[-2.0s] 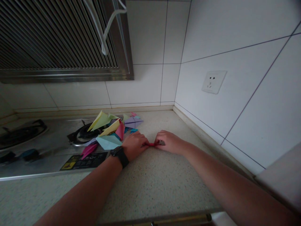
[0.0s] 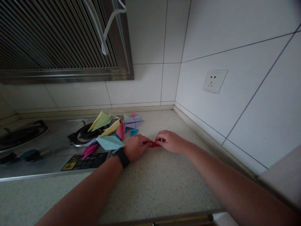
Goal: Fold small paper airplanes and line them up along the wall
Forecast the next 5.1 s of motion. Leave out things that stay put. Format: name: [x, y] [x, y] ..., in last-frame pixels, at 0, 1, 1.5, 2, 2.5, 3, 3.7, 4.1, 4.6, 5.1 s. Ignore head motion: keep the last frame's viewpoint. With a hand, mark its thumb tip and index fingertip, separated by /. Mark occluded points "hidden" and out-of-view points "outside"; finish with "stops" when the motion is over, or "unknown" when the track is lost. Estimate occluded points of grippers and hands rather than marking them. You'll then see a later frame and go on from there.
small red folded paper: [153, 144] [154, 149] [155, 149] [154, 147] [153, 144] [153, 146] [153, 146] [153, 146] [153, 141] [152, 138]
left hand: [152, 144]/[154, 144] [153, 148]/[153, 148] [153, 149]/[153, 149] [152, 148]/[151, 147] [149, 145]/[150, 144] [153, 149]/[152, 146] [152, 147]/[151, 147] [151, 146]/[150, 146] [148, 142]/[149, 141] [147, 139]/[148, 139]
right hand: [157, 142]/[156, 144] [157, 149]/[156, 149] [157, 150]/[156, 149] [156, 147]/[157, 147] [159, 144]/[156, 145] [158, 148]/[156, 147] [157, 147]/[155, 147] [157, 146]/[155, 146] [160, 142]/[158, 142] [159, 138]/[158, 139]

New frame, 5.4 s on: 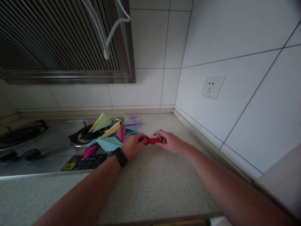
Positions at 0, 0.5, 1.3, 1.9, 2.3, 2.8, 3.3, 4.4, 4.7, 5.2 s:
left hand: [147, 140]/[149, 139] [150, 139]/[151, 138] [151, 140]/[151, 139] [150, 142]/[150, 142] [147, 143]/[147, 146] [148, 142]/[148, 143] [149, 139]/[148, 138] [153, 144]/[151, 139] [153, 145]/[151, 144] [153, 146]/[152, 146]
right hand: [157, 144]/[154, 137] [156, 140]/[153, 141] [153, 138]/[152, 140] [152, 141]/[151, 143] [152, 143]/[152, 144] [152, 142]/[153, 143] [153, 139]/[154, 140] [154, 136]/[155, 138] [154, 137]/[155, 139] [154, 138]/[155, 141]

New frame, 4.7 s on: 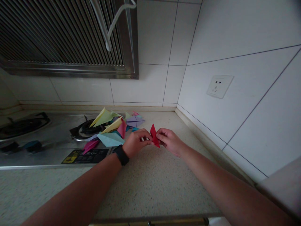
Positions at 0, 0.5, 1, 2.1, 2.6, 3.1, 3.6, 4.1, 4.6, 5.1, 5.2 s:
small red folded paper: [154, 136] [154, 136] [156, 136] [153, 138] [152, 135] [152, 133] [150, 132] [175, 122] [188, 125] stops
left hand: [155, 142]/[153, 141] [155, 143]/[153, 143] [156, 146]/[153, 141] [147, 130]/[146, 137] [146, 129]/[145, 135] [146, 129]/[146, 133] [144, 128]/[145, 131] [147, 134]/[145, 127] [148, 140]/[150, 136] [149, 142]/[151, 139] [149, 142]/[151, 141]
right hand: [156, 135]/[157, 137] [155, 136]/[157, 138] [156, 135]/[157, 137] [157, 138]/[158, 142] [159, 137]/[159, 140] [160, 137]/[160, 139] [161, 140]/[159, 140] [178, 133]/[176, 127] [186, 135]/[189, 133] [187, 135]/[192, 134] [187, 134]/[192, 133]

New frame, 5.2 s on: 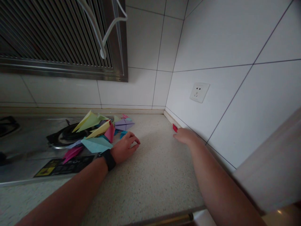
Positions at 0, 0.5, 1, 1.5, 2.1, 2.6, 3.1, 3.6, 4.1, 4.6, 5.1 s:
pink paper airplane: [110, 132] [110, 132] [110, 132] [110, 132] [110, 132] [112, 130] [112, 129] [132, 127] [143, 135] [142, 142] [142, 140]
left hand: [138, 145]/[140, 144] [139, 148]/[141, 147] [139, 148]/[142, 149] [139, 148]/[141, 149] [135, 143]/[137, 144] [113, 127]/[110, 129] [111, 127]/[110, 126] [128, 126]/[127, 127] [137, 138]/[139, 138] [141, 139]/[140, 140] [139, 138]/[138, 138]
right hand: [174, 135]/[178, 134] [176, 133]/[179, 134] [176, 134]/[178, 135] [148, 147]/[147, 147] [145, 150]/[143, 150] [146, 150]/[144, 150] [146, 150]/[144, 150] [145, 148]/[143, 146] [147, 134]/[146, 137] [144, 138]/[144, 140] [144, 137]/[145, 139]

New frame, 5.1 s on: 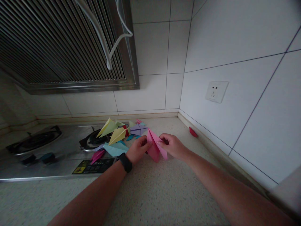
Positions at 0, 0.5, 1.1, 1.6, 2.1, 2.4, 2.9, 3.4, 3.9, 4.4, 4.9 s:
left hand: [153, 143]/[152, 143] [148, 138]/[148, 142] [147, 138]/[147, 141] [147, 137]/[147, 141] [147, 137]/[148, 141] [146, 137]/[147, 141] [146, 137]/[146, 141] [146, 137]/[146, 141] [146, 137]/[147, 142] [147, 137]/[148, 143] [146, 138]/[147, 130]
right hand: [158, 142]/[159, 144] [161, 137]/[161, 140] [164, 136]/[163, 139] [164, 136]/[163, 139] [164, 136]/[163, 139] [164, 136]/[163, 140] [163, 136]/[162, 140] [162, 136]/[162, 141] [163, 136]/[163, 140] [161, 139]/[161, 142] [162, 139]/[160, 137]

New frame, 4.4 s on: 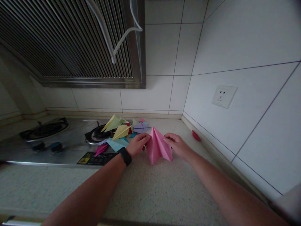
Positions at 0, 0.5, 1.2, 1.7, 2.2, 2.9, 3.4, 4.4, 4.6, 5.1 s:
pink paper airplane: [158, 146] [160, 149] [162, 151] [164, 152] [165, 152] [163, 132] [162, 130] [165, 134] [164, 130] [159, 133]
left hand: [150, 136]/[151, 142] [149, 136]/[151, 129] [149, 140]/[152, 129] [151, 139]/[154, 135] [151, 140]/[154, 137] [151, 136]/[150, 139] [151, 135]/[150, 138] [153, 138]/[153, 140] [153, 137]/[153, 140] [157, 145]/[157, 143]
right hand: [164, 139]/[163, 142] [165, 139]/[163, 137] [165, 139]/[163, 137] [165, 140]/[163, 137] [165, 141]/[163, 139] [169, 135]/[163, 139] [162, 145]/[161, 147] [157, 148]/[154, 142] [158, 143]/[157, 144] [159, 144]/[158, 143]

